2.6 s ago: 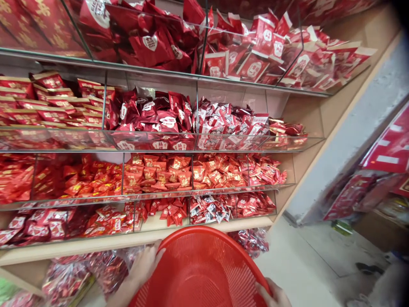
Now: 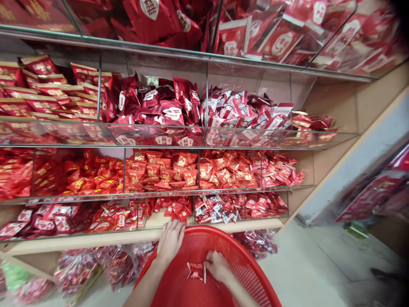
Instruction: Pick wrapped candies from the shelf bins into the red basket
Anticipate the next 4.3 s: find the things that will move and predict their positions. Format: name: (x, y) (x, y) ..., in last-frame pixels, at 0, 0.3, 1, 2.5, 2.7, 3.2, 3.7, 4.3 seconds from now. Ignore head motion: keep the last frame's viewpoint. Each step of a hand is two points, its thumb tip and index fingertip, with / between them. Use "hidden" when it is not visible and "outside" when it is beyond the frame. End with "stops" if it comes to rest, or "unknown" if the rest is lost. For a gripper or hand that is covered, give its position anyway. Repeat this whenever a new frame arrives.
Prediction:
red and white candy packet: hidden hidden hidden hidden hidden hidden (227, 217) (238, 222)
right hand: (208, 263)/(207, 261) (211, 239)/(208, 238) (211, 220)/(207, 219) (206, 260)/(208, 260) (208, 258)/(213, 262) (234, 218)/(235, 221) (229, 212)/(231, 215) (243, 215)/(244, 218)

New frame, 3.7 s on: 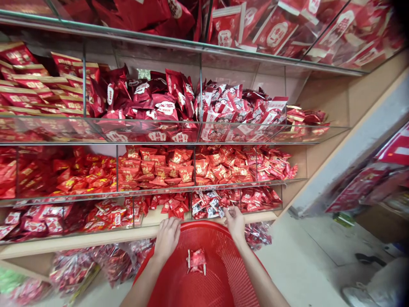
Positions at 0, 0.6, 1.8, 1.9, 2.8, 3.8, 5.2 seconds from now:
red and white candy packet: (223, 211) (233, 216) (212, 261) (212, 260) (215, 262) stops
red candy packet with pale ends: hidden hidden hidden hidden hidden (228, 211) (209, 259)
right hand: (225, 207)/(227, 209) (238, 209)/(239, 213) (212, 249)/(210, 247) (213, 249)/(210, 248) (214, 208)/(220, 201) (237, 211)/(236, 214) (221, 208)/(221, 217)

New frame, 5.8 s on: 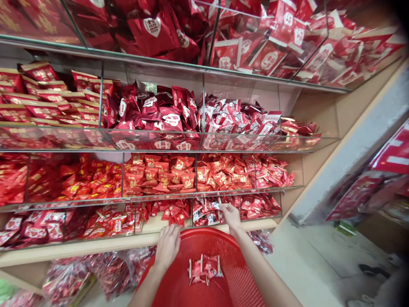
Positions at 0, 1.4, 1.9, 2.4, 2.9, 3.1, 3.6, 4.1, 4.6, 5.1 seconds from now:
red plastic basket: (206, 282) (206, 288) (207, 289) (207, 290) (207, 290) (207, 290) (208, 293) (209, 293) (209, 290) (207, 286)
red and white candy packet: (215, 205) (200, 259) stops
red and white candy packet: hidden hidden hidden hidden hidden (238, 218) (191, 281) (187, 291) (187, 287) (187, 287)
right hand: (220, 203)/(220, 207) (206, 257)/(207, 259) (221, 226)/(222, 233) (225, 213)/(232, 215) unknown

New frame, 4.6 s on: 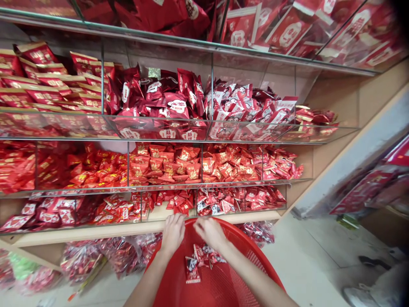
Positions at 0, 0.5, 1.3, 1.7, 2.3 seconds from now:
red and white candy packet: hidden hidden (216, 218) (195, 250) (193, 251)
right hand: (197, 225)/(197, 228) (207, 190)/(207, 191) (225, 219)/(226, 224) (199, 242)/(204, 247) (197, 240)/(199, 244)

